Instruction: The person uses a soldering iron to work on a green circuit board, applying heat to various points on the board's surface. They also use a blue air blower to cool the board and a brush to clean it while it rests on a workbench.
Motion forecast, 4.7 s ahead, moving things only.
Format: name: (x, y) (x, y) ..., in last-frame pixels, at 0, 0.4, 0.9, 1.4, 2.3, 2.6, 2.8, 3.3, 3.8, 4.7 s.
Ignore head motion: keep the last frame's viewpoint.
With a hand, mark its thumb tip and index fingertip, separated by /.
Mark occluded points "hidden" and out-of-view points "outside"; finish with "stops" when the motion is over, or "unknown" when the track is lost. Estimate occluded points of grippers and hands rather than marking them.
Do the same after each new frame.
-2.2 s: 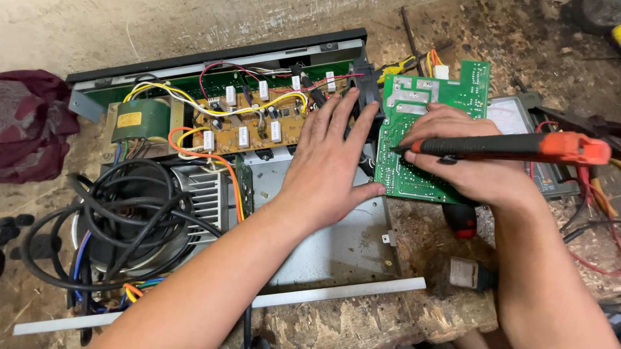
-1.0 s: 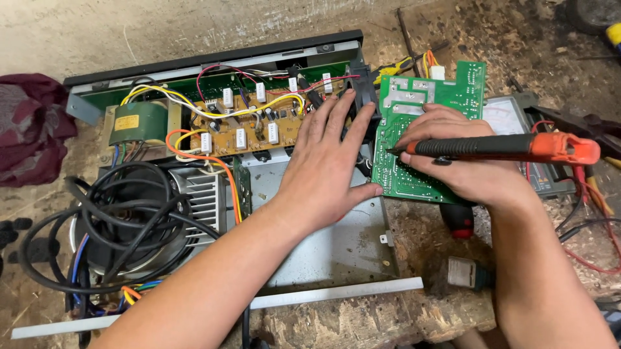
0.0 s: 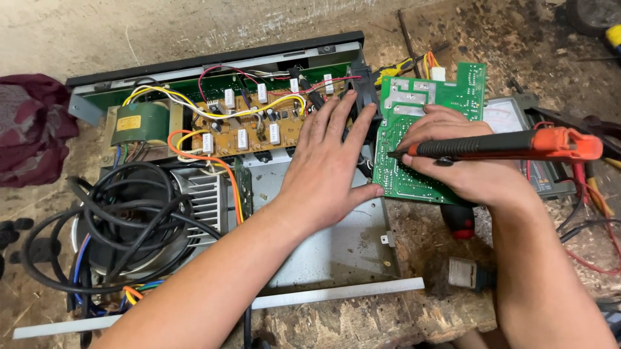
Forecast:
orange and black pen-shaped hand tool: (498, 146) (500, 142) (497, 149) (494, 153) (496, 147) (495, 149) (495, 150) (495, 148) (497, 147) (515, 145)
right hand: (402, 159)/(403, 155) (405, 156)/(406, 153) (403, 160)/(402, 152) (400, 164)/(398, 152) (403, 158)/(402, 150) (402, 159)/(401, 148) (404, 158)/(403, 150) (403, 158)/(403, 150) (405, 156)/(405, 150) (429, 123)/(425, 110)

